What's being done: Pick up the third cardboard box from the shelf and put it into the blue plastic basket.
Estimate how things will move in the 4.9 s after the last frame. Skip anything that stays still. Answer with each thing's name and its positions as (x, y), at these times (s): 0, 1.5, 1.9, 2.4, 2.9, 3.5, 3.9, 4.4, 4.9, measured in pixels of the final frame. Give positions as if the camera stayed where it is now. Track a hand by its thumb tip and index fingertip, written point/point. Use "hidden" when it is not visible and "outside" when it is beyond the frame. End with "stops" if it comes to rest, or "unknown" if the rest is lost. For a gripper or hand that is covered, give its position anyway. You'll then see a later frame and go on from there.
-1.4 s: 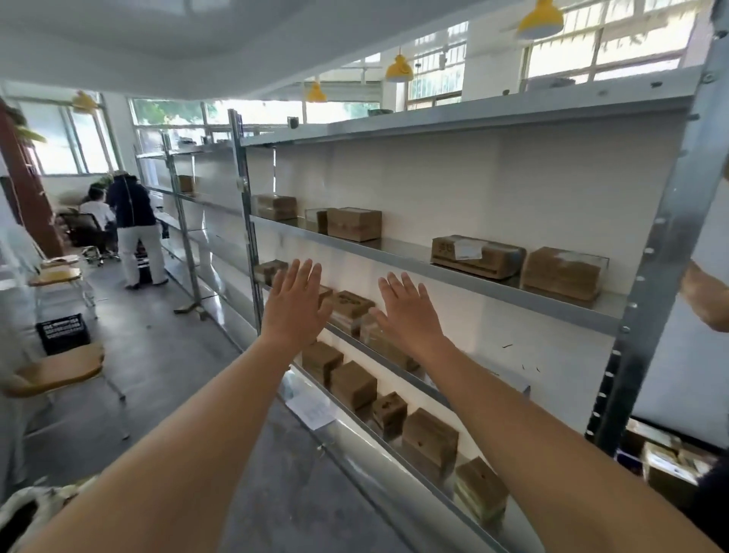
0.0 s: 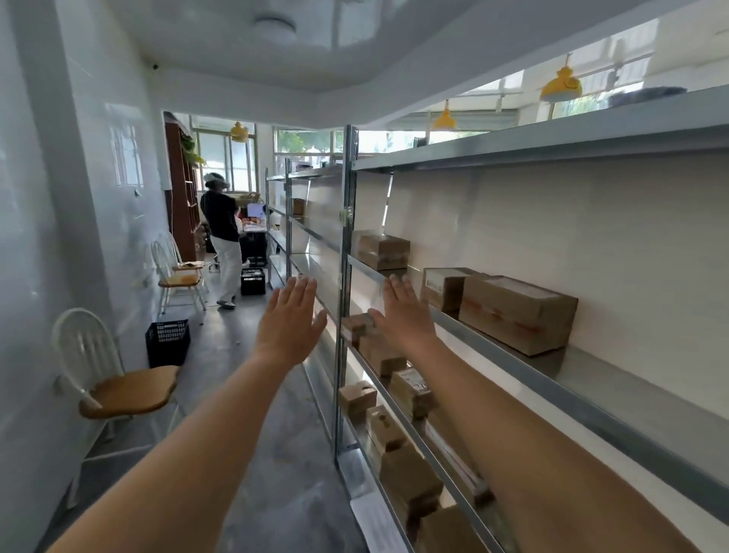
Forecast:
large taped cardboard box with white label: (382, 250) (382, 250) (376, 251) (380, 236) (383, 239) (392, 256) stops
left hand: (324, 307)/(311, 273) (358, 228)/(351, 224) (363, 231)/(366, 238) (359, 229)/(368, 235) (361, 227)/(374, 233) (372, 238)/(379, 245) (368, 246)/(377, 251) (353, 288)/(358, 283) (358, 302)/(360, 309)
right hand: (371, 306)/(386, 275) (385, 227)/(404, 227) (396, 230)/(411, 236) (395, 233)/(392, 237) (390, 230)/(392, 238) (396, 246)/(405, 254) (395, 254)/(408, 260) (373, 268)/(378, 262) (360, 314)/(366, 316)

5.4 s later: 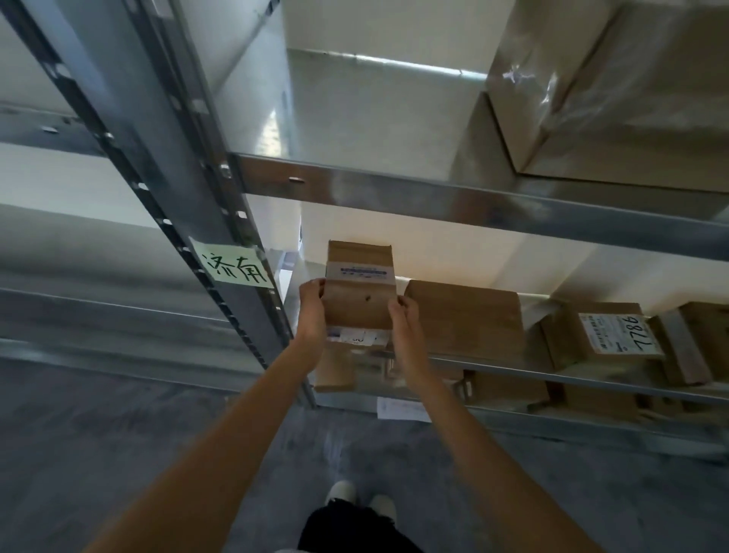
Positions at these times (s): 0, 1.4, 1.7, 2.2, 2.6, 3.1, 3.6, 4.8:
small cardboard box with white and blue label: (359, 292) (353, 306) (350, 303) stops
oblong cardboard box with handwritten note: (467, 324) (467, 324) (467, 324) (467, 324) (471, 326) (502, 318) (505, 301) (679, 408)
left hand: (318, 281)/(337, 285) (318, 297)/(340, 305) (321, 288)/(331, 299) (440, 320)/(428, 308) (423, 307)/(394, 312) (431, 292)/(433, 297) (480, 288)/(436, 272) (679, 366)/(679, 378)
right hand: (389, 299)/(390, 296) (383, 297)/(363, 302) (379, 296)/(362, 298) (537, 325)/(535, 322) (533, 325)/(524, 326) (582, 311)/(563, 316) (564, 334)/(536, 328) outside/(716, 420)

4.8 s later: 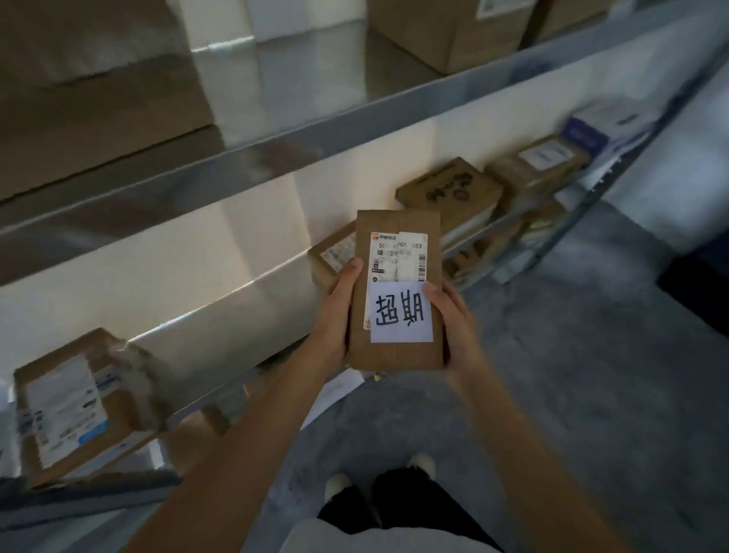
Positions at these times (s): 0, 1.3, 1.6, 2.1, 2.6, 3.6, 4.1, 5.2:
oblong cardboard box with handwritten note: (396, 290) outside outside outside outside outside outside outside
left hand: (365, 263)/(383, 268) outside outside outside outside outside outside outside
right hand: (419, 290)/(423, 280) outside outside outside outside outside outside outside

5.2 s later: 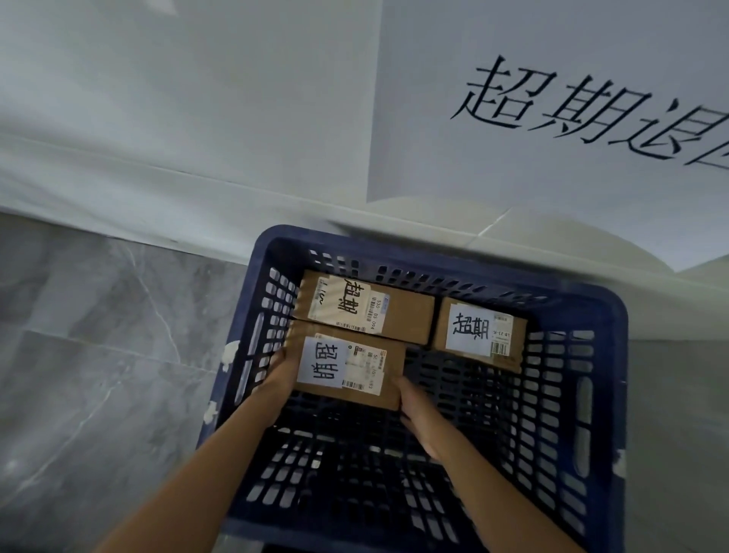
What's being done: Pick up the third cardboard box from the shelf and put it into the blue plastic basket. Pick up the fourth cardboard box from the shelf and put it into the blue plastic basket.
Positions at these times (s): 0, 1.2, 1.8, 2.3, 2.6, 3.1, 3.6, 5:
oblong cardboard box with handwritten note: (345, 365) (346, 386) (346, 386) hidden hidden hidden hidden hidden

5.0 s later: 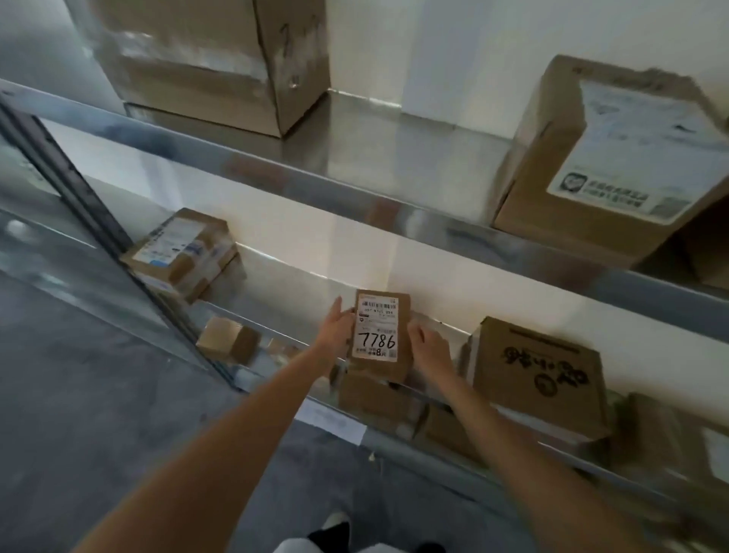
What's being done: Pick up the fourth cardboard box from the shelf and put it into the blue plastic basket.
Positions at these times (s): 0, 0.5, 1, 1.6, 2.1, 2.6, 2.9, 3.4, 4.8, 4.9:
small cardboard box marked 7786: (380, 332) (387, 328) (351, 318) (345, 317) stops
cardboard box with black print and handwritten note: (538, 379) (538, 379) (538, 379) (538, 379) (528, 378) (542, 383) (548, 377) (546, 397) (554, 404) (566, 411)
left hand: (354, 316)/(348, 302) (348, 333)/(359, 306) (319, 304)/(332, 305) (486, 342)/(485, 342) (473, 362)/(479, 360) (455, 341)/(472, 345) (469, 333)/(488, 337) (491, 346)/(475, 353) (522, 372)/(512, 356) (536, 377)/(524, 361)
right hand: (410, 323)/(401, 336) (410, 341)/(413, 332) (371, 331)/(366, 322) (627, 380)/(629, 373) (595, 401)/(583, 405) (649, 419)/(611, 407) (657, 415)/(623, 408) (636, 408)/(612, 403) (622, 409)/(611, 384) (639, 416)/(624, 394)

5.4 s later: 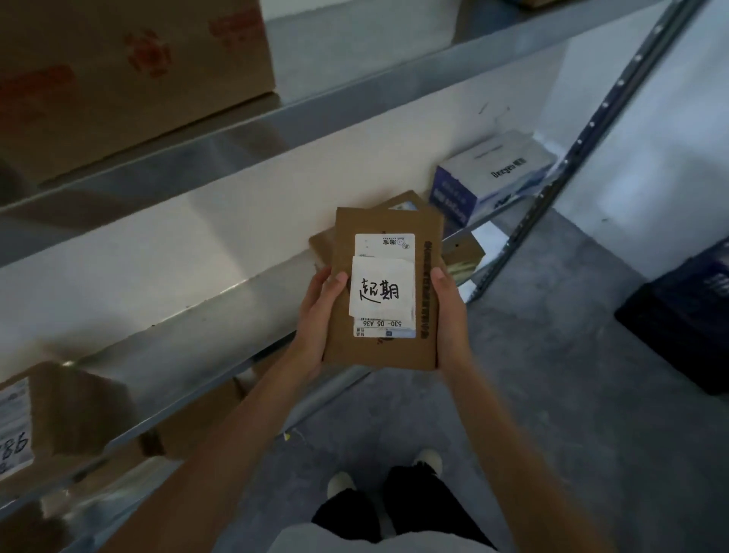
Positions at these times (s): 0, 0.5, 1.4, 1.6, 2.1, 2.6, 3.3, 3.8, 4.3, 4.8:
cardboard box with black print and handwritten note: (384, 287) (561, 253) outside outside outside outside outside outside outside outside
left hand: (345, 275)/(342, 267) (535, 230)/(514, 230) outside/(720, 208) outside outside outside outside outside outside outside
right hand: (425, 270)/(423, 260) (609, 250)/(601, 248) outside outside outside outside outside outside outside outside

